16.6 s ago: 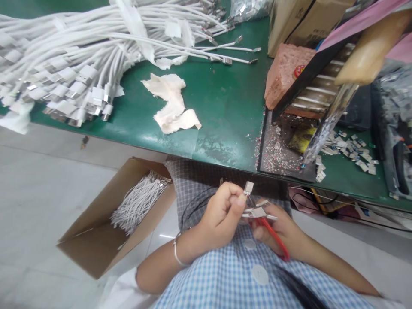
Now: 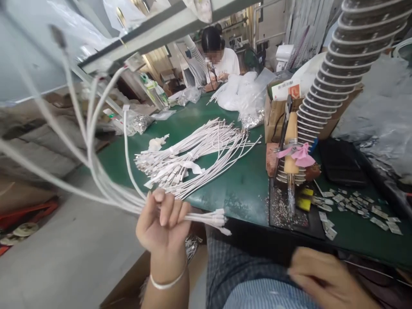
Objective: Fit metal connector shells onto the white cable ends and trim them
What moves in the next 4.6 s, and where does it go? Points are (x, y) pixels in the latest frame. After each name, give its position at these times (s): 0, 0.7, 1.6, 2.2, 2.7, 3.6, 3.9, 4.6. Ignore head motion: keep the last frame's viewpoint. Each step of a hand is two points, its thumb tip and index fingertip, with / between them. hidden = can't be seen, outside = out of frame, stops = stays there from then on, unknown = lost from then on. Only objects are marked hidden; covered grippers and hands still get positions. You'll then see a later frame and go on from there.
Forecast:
bunch of white cables with metal connectors: (138, 204) (184, 250) (290, 278) (277, 257) (276, 249) (286, 259) (282, 252) (274, 238)
left hand: (153, 193)/(159, 203) (163, 221)/(161, 227) (308, 292)/outside (290, 263)/(294, 273) (292, 256)/(293, 265) (301, 273)/(291, 287) (299, 268)/(285, 267) (290, 245)/(279, 254)
right hand: (295, 275)/(297, 288) (239, 276)/(246, 284) (313, 273)/(306, 263) (310, 265)/(306, 264) (317, 258)/(307, 251) (302, 268)/(291, 246) (303, 254)/(302, 258) (316, 247)/(311, 242)

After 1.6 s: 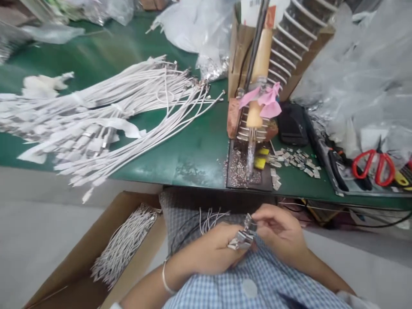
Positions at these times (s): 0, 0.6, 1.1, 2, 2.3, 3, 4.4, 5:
bunch of white cables with metal connectors: (239, 238) (228, 222) (228, 215) (237, 222) (234, 216) (227, 206) (232, 191) (234, 190)
left hand: (253, 243)/(254, 258) (241, 225)/(243, 232) (243, 218)/(243, 225) (249, 230)/(239, 244) (248, 226)/(235, 229) (241, 210)/(231, 220) (241, 194)/(236, 202) (241, 196)/(236, 202)
right hand: (259, 229)/(254, 222) (258, 223)/(254, 224) (264, 216)/(256, 212) (251, 228)/(242, 210) (252, 215)/(252, 218) (264, 206)/(261, 202) (258, 195)/(255, 195) (256, 195)/(254, 194)

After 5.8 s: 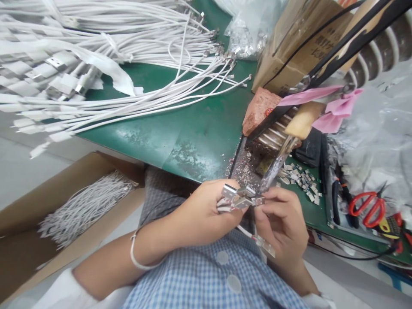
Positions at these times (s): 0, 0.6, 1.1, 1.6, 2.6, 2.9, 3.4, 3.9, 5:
bunch of white cables with metal connectors: (237, 198) (231, 201) (237, 233) (235, 227) (228, 209) (233, 199) (236, 191) (234, 192) (234, 196)
left hand: (241, 209)/(237, 216) (243, 207)/(233, 216) (233, 246)/(226, 246) (236, 232)/(237, 234) (239, 208)/(238, 218) (243, 201)/(236, 213) (246, 196)/(237, 210) (247, 194)/(240, 207) (244, 198)/(242, 208)
right hand: (259, 211)/(257, 212) (262, 219)/(261, 219) (249, 236)/(244, 225) (261, 226)/(261, 235) (291, 220)/(278, 218) (267, 215)/(266, 213) (265, 208)/(267, 212) (263, 208)/(265, 210) (261, 208)/(261, 210)

